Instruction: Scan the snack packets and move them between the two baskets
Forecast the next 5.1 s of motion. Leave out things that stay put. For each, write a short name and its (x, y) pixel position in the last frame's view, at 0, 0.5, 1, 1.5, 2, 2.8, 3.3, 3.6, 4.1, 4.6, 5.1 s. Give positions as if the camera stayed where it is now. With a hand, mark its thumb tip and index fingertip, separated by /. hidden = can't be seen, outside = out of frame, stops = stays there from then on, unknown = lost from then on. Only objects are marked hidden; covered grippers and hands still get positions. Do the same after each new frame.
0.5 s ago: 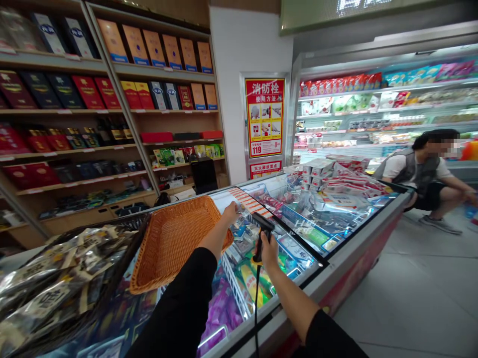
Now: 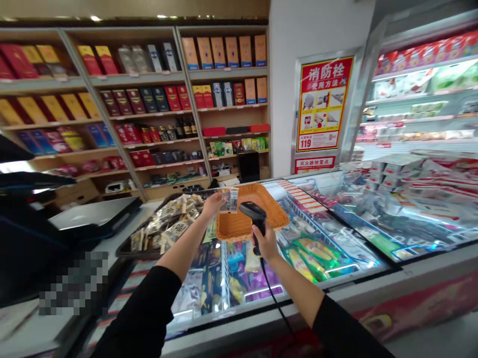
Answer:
black handheld barcode scanner: (255, 219) (232, 236) (234, 236) (236, 236) (235, 236) (235, 236) (237, 234) (233, 236) (238, 233) (257, 227) (244, 234)
small clear snack packet: (229, 199) (211, 213) (211, 214) (199, 210) hidden hidden hidden hidden hidden hidden hidden
small clear snack packet: hidden hidden hidden hidden (170, 298) (173, 291) (206, 210) (208, 216) (211, 213) (240, 223) (240, 223)
left hand: (229, 198)/(226, 197) (208, 215)/(206, 212) (209, 216)/(206, 212) (200, 211)/(199, 204) (156, 222)/(161, 210) (175, 298)/(174, 294) (206, 212)/(206, 214) (209, 217)/(206, 219) (211, 216)/(212, 216) (227, 222)/(234, 218) (167, 254)/(190, 238)
right hand: (254, 224)/(255, 228) (230, 248)/(232, 248) (232, 247)/(234, 250) (233, 248)/(235, 252) (233, 249)/(235, 253) (233, 249)/(235, 252) (236, 247)/(236, 246) (233, 248)/(235, 244) (238, 245)/(239, 247) (255, 230)/(255, 236) (241, 242)/(242, 246)

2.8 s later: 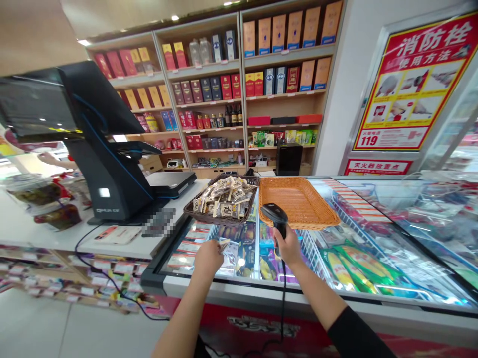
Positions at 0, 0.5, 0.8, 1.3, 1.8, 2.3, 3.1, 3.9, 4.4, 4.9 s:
black handheld barcode scanner: (277, 219) (279, 217) (275, 218) (281, 216) (301, 216) (287, 219) (285, 218) (274, 221) (294, 216) (304, 216)
small clear snack packet: (222, 247) (254, 190) (253, 196) (257, 193) (282, 209) stops
small clear snack packet: hidden hidden hidden hidden hidden hidden (245, 195) (254, 194) (267, 189) (286, 203)
left hand: (222, 252)/(221, 249) (253, 192)/(252, 194) (254, 197)/(250, 198) (256, 197)/(256, 197) (269, 205)/(276, 203) (219, 218)/(236, 211) (237, 200)/(240, 193) (252, 198)/(249, 197) (259, 196)/(261, 190) (263, 196)/(266, 193)
right hand: (275, 229)/(275, 233) (277, 228)/(277, 228) (274, 228)/(275, 226) (280, 227)/(279, 229) (299, 218)/(297, 224) (283, 225)/(283, 229) (281, 225)/(281, 230) (274, 229)/(274, 230) (290, 222)/(288, 227) (301, 218)/(298, 225)

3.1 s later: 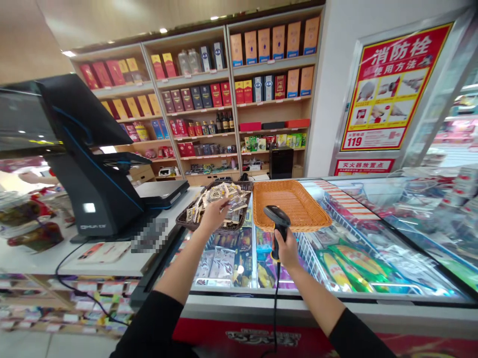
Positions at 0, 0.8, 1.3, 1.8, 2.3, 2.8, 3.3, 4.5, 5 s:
black handheld barcode scanner: (279, 222) (268, 225) (287, 219) (297, 218) (284, 219) (274, 221) (270, 222) (284, 219) (279, 221)
small clear snack packet: (237, 202) (246, 200) (258, 194) (278, 207) (278, 207) (278, 207) (278, 207) hidden hidden
small clear snack packet: hidden hidden hidden hidden hidden (256, 194) (252, 194) (282, 203) (282, 203)
left hand: (230, 207)/(233, 199) (245, 203)/(243, 203) (253, 201)/(255, 195) (256, 201)/(259, 198) (251, 207)/(242, 198) (252, 198)/(250, 196) (253, 201)/(249, 196) (236, 210)/(227, 204) (242, 197)/(239, 199)
right hand: (275, 229)/(275, 234) (268, 234)/(268, 234) (284, 226)/(282, 231) (294, 221)/(292, 228) (282, 226)/(281, 231) (272, 231)/(272, 229) (269, 232)/(270, 230) (281, 226)/(280, 231) (276, 228)/(276, 232)

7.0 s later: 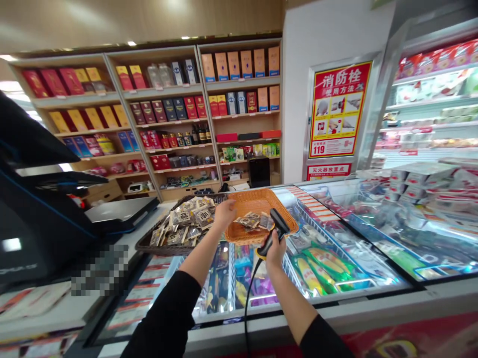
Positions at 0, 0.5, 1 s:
black handheld barcode scanner: (276, 227) (248, 229) (253, 229)
left hand: (236, 211)/(236, 204) (209, 231)/(206, 213) (200, 215)/(203, 212)
right hand: (274, 229)/(272, 235) (245, 236)/(247, 240) (252, 239)/(252, 242)

